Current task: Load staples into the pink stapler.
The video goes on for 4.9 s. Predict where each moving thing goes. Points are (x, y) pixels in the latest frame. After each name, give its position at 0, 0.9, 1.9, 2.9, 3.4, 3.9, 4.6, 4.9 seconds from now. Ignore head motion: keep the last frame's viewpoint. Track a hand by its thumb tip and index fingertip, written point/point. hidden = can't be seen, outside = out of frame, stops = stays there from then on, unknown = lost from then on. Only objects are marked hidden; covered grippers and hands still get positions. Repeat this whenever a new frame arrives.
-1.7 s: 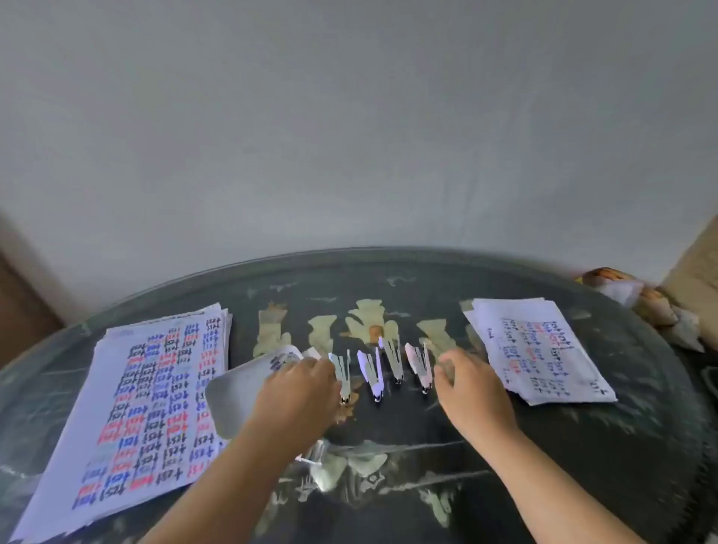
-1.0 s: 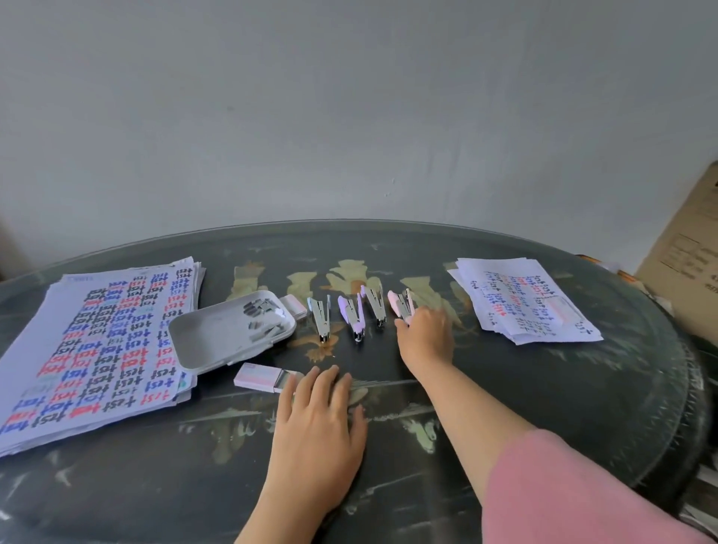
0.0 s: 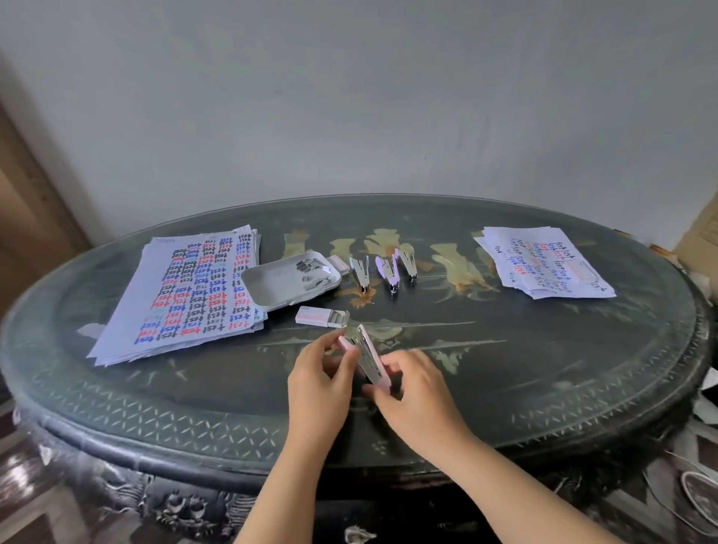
pink stapler: (367, 358) (385, 365) (387, 373) (355, 383) (348, 384) (356, 381) (361, 382) (364, 382)
left hand: (356, 350)/(348, 333) (353, 346)/(354, 332) (366, 404)/(352, 386) (334, 385)/(336, 375) stops
right hand: (364, 383)/(373, 370) (431, 339)/(414, 334) (386, 348)/(406, 354) (360, 388)/(339, 384) (354, 392)/(350, 383) (354, 388)/(343, 384) (358, 389)/(368, 379) (373, 371)/(387, 376)

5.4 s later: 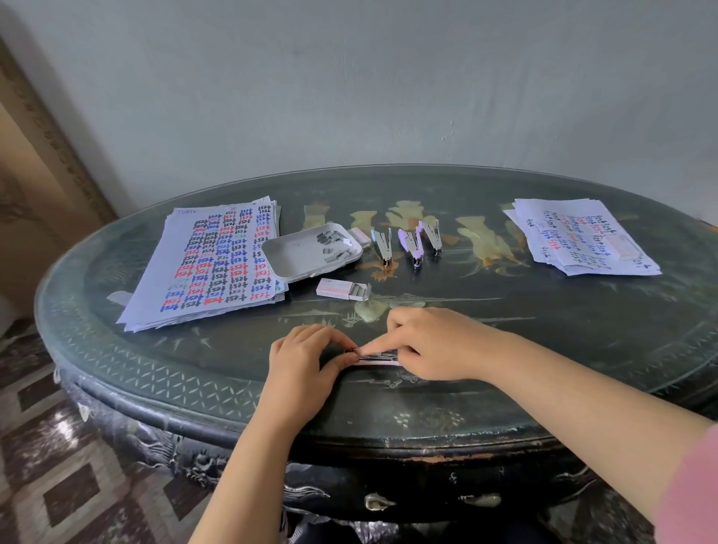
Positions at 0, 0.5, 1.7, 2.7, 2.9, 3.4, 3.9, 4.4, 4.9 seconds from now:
pink stapler: (379, 359) (382, 357) (406, 357) (405, 358) (407, 357) (408, 356) (414, 361) stops
short strip of staples: hidden hidden hidden hidden hidden (376, 324) (352, 269) (307, 260) (312, 263)
left hand: (356, 358)/(354, 354) (357, 358)/(354, 354) (357, 358)/(353, 354) (357, 359)/(350, 354) (357, 357)/(352, 354) (361, 358)/(354, 351) (320, 327)/(323, 325) (289, 329)/(286, 316) (289, 330)/(286, 320)
right hand: (399, 342)/(351, 349) (397, 347)/(370, 356) (390, 355)/(372, 340) (391, 335)/(373, 347) (396, 335)/(391, 345) (382, 327)/(381, 315) (357, 272)/(353, 268) (305, 261)/(307, 262) (357, 280)/(357, 280)

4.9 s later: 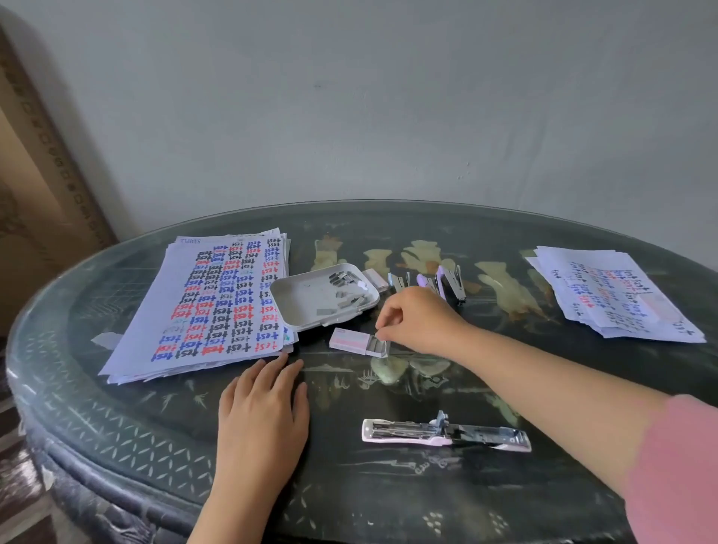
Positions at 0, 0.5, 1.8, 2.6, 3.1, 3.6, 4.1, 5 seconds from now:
pink stapler: (443, 433) (443, 433) (443, 433) (398, 424) (396, 425) (407, 425) (408, 427) (429, 432)
small pink staple box: (358, 342) (369, 345) (373, 348) (368, 353) stops
strip of staples: hidden hidden (403, 340) (399, 425) (392, 427) hidden hidden hidden
left hand: (299, 392)/(295, 377) (368, 378)/(359, 340) (365, 376)/(358, 330) (379, 442)/(375, 428) stops
right hand: (377, 334)/(377, 334) (397, 342)/(408, 362) (409, 337)/(413, 330) (408, 436)/(400, 424) (404, 444)/(388, 416) (422, 448)/(414, 434) (413, 447)/(381, 427) (463, 468)/(450, 421)

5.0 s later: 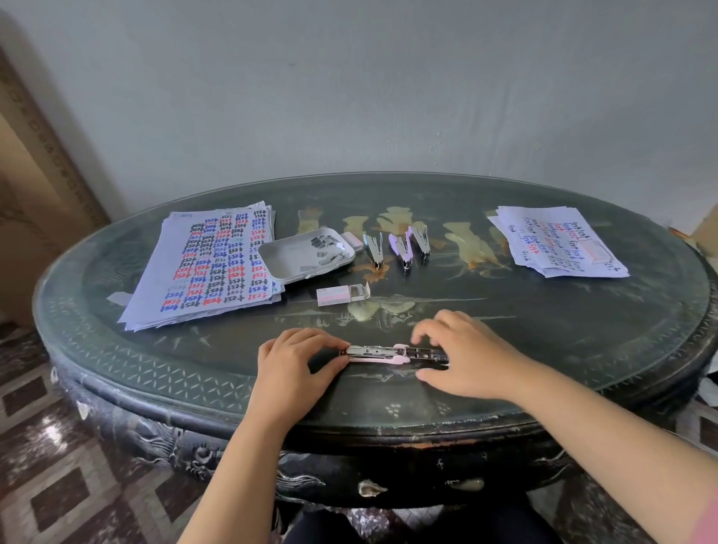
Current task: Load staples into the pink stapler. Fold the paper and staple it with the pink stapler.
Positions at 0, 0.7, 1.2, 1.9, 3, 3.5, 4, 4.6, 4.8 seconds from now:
pink stapler: (395, 356) (397, 349) (376, 351) (378, 357) (472, 323) stops
sheet of paper with colored writing: (208, 264) (208, 264) (208, 264) (208, 264) (208, 264) (204, 264) (178, 279) (318, 378) (374, 385)
left hand: (348, 358)/(347, 351) (350, 359)/(348, 351) (347, 362)/(349, 331) (362, 379)/(356, 346) (209, 310)/(202, 288) (149, 364)/(161, 331) (109, 329)/(110, 327) (224, 381)/(214, 380) (291, 369)/(277, 379)
right hand: (416, 372)/(408, 341) (429, 333)/(416, 335) (367, 368)/(354, 324) (367, 382)/(369, 353) (267, 297)/(264, 278) (251, 302)/(257, 310) (230, 314)/(222, 298) (402, 374)/(423, 399) (438, 369)/(467, 389)

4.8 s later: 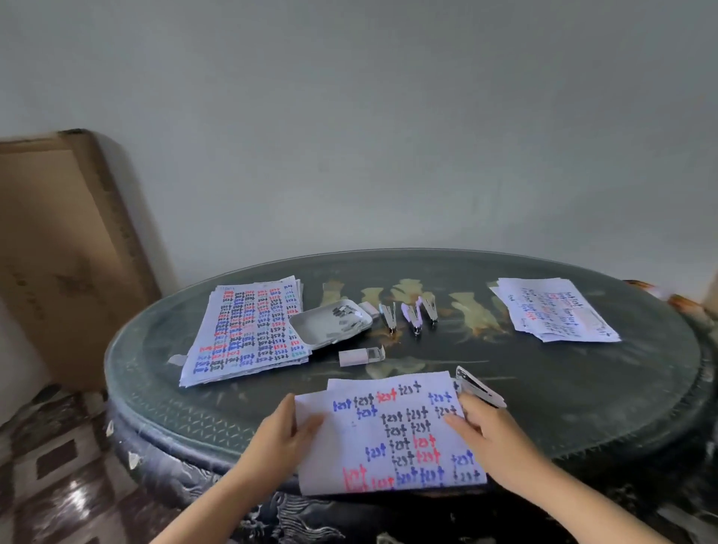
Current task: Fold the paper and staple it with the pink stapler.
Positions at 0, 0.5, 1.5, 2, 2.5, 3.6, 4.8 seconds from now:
sheet of paper with colored writing: (389, 434) (402, 427) (390, 415) (388, 413) (394, 409) (404, 414) (401, 400)
left hand: (320, 416)/(308, 426) (360, 412)/(345, 381) (347, 390)/(333, 364) (382, 435)/(368, 399) (386, 424)/(361, 385) (348, 437)/(328, 393) (351, 426)/(318, 390)
right hand: (444, 419)/(469, 437) (465, 414)/(448, 380) (445, 408)/(445, 387) (429, 417)/(432, 395) (411, 427)/(417, 385) (450, 401)/(446, 391) (451, 409)/(447, 383)

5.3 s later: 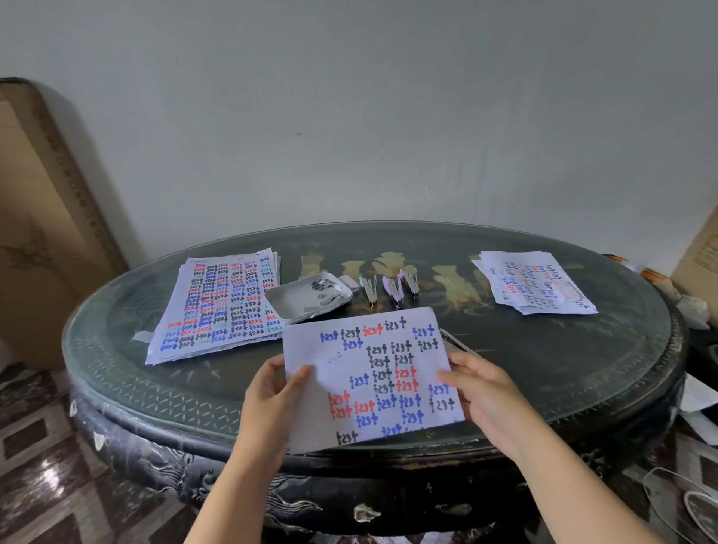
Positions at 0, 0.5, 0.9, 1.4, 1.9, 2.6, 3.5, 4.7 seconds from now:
pink stapler: (455, 342) (445, 343) (397, 292) (357, 335) (350, 338) (351, 341) (334, 357) (388, 351)
sheet of paper with colored writing: (371, 379) (354, 400) (383, 399) (399, 425) (391, 422) (401, 430) (401, 438) (395, 432)
left hand: (310, 369)/(305, 365) (294, 381)/(295, 370) (315, 377)/(313, 369) (325, 393)/(326, 385) (320, 397)/(324, 386) (321, 397)/(325, 385) (334, 407)/(339, 399) (322, 412)/(327, 398)
right hand: (437, 377)/(431, 361) (441, 352)/(459, 346) (380, 295)/(375, 300) (358, 361)/(339, 351) (352, 368)/(333, 351) (349, 372)/(334, 353) (333, 382)/(328, 358) (383, 379)/(377, 359)

